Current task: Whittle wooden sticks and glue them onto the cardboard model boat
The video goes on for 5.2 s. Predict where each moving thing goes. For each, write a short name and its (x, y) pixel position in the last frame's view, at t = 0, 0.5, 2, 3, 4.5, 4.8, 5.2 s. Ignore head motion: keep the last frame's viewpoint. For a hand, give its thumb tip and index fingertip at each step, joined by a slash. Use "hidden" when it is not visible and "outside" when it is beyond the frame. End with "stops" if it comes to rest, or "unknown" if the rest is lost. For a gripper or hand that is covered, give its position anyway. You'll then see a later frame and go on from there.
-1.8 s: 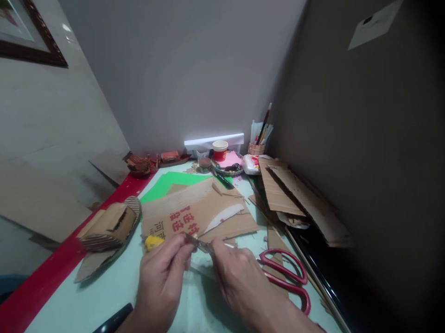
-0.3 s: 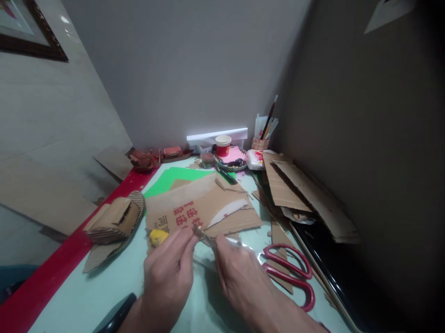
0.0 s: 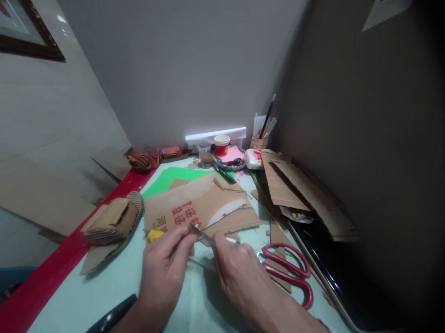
left hand: (189, 235)/(195, 238) (187, 234)/(191, 234) (190, 234)/(194, 251) (195, 237)/(197, 259) (192, 231)/(190, 260) (190, 227)/(182, 262) (197, 230)/(195, 256)

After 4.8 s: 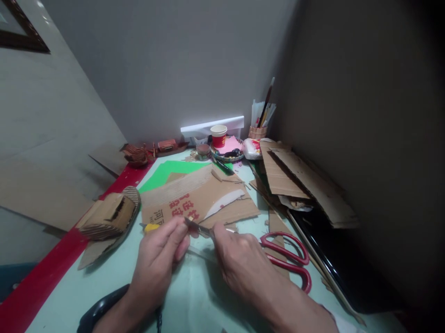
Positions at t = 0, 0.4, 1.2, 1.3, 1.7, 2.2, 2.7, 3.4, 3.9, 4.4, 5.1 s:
small metal knife: (202, 229) (202, 229) (202, 230) (201, 231) (202, 228) (202, 229) (207, 228) (214, 230) (207, 231) (204, 233) (202, 236)
short wooden stick: (189, 221) (195, 223) (196, 226) (195, 226) (189, 220) (195, 225) (191, 219) (190, 223) (193, 226) (191, 226) (193, 232)
left hand: (185, 219)/(178, 254) (192, 222)/(191, 248) (191, 229)/(186, 259) (190, 229)/(190, 255) (188, 221)/(187, 247) (192, 226)/(189, 251) (190, 218)/(195, 240) (194, 226)/(197, 244) (190, 230)/(184, 253) (187, 226)/(184, 253) (192, 231)/(193, 250)
right hand: (230, 252)/(214, 247) (229, 251)/(213, 246) (227, 251)/(212, 247) (228, 250)/(213, 247) (232, 247)/(215, 245) (230, 249)/(213, 246) (239, 247)/(218, 250) (232, 240)/(216, 247) (236, 248)/(215, 252) (239, 252)/(218, 257) (235, 253)/(215, 256)

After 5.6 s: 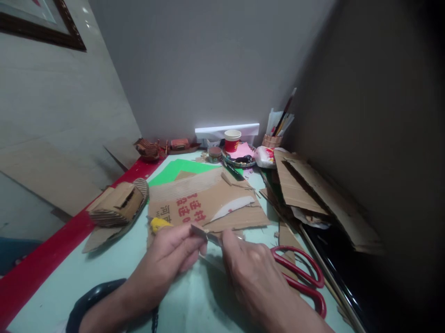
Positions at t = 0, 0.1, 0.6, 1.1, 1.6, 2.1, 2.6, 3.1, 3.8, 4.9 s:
short wooden stick: (205, 231) (204, 232) (198, 227) (197, 230) (202, 232) (195, 227) (202, 228) stops
left hand: (202, 234)/(200, 259) (202, 230)/(200, 255) (199, 226)/(195, 251) (198, 227)/(195, 257) (200, 230)/(199, 257) (195, 225)/(191, 253) (203, 227)/(192, 252) (198, 232)/(196, 253) (195, 229)/(191, 251) (198, 228)/(194, 253)

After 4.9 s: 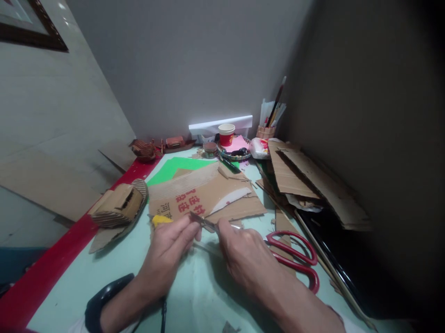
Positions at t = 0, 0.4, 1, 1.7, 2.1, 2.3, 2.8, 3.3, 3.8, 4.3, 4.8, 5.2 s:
small metal knife: (207, 225) (220, 213) (206, 231) (204, 232) (202, 231) (203, 229) (204, 226) (201, 226) (204, 225) (201, 228) stops
short wooden stick: (200, 219) (185, 212) (199, 223) (199, 227) (195, 227) (194, 225) (199, 223) (191, 219) (198, 221) (189, 220) (198, 221) (198, 224)
left hand: (197, 221)/(195, 244) (180, 208)/(190, 232) (194, 220)/(194, 248) (195, 227)/(194, 251) (189, 228)/(187, 258) (188, 225)/(188, 255) (192, 229)/(191, 252) (184, 224)/(185, 248) (193, 228)/(196, 245) (185, 220)/(190, 242) (194, 224)/(190, 247) (196, 227)/(190, 254)
right hand: (240, 245)/(221, 241) (241, 236)/(226, 235) (237, 247)/(219, 251) (234, 241)/(217, 250) (229, 242)/(213, 244) (231, 245)/(214, 244) (232, 248)/(213, 240) (230, 243)/(212, 233) (231, 248)/(214, 238) stops

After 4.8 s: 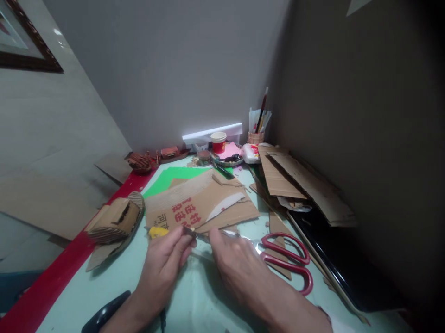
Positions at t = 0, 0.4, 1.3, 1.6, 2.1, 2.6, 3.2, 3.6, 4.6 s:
short wooden stick: (193, 230) (193, 233) (185, 228) (188, 230) (191, 233) (183, 229) (188, 228) (182, 225) (187, 225)
left hand: (189, 233)/(186, 256) (191, 236)/(185, 264) (186, 228)/(185, 253) (184, 227)/(184, 255) (189, 233)/(188, 259) (182, 229)/(182, 252) (188, 230)/(189, 248) (186, 226)/(188, 233) (192, 226)/(189, 247)
right hand: (230, 254)/(211, 249) (229, 255)/(210, 249) (229, 250)/(211, 247) (226, 250)/(212, 249) (224, 248)/(210, 247) (230, 250)/(209, 243) (230, 252)/(213, 249) (210, 243)/(209, 245) (224, 241)/(215, 246)

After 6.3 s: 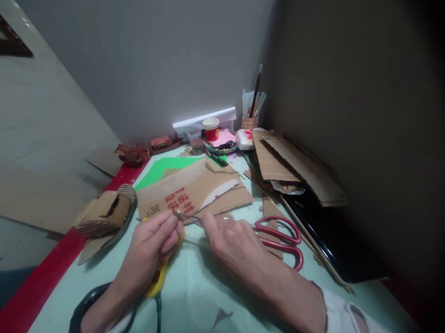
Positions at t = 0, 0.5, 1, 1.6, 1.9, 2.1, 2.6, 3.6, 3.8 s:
left hand: (178, 213)/(177, 239) (186, 216)/(186, 238) (187, 218)/(185, 235) (182, 218)/(181, 238) (180, 216)/(178, 237) (180, 216)/(176, 240) (191, 224)/(185, 242) (186, 219)/(183, 243) (181, 215)/(175, 242)

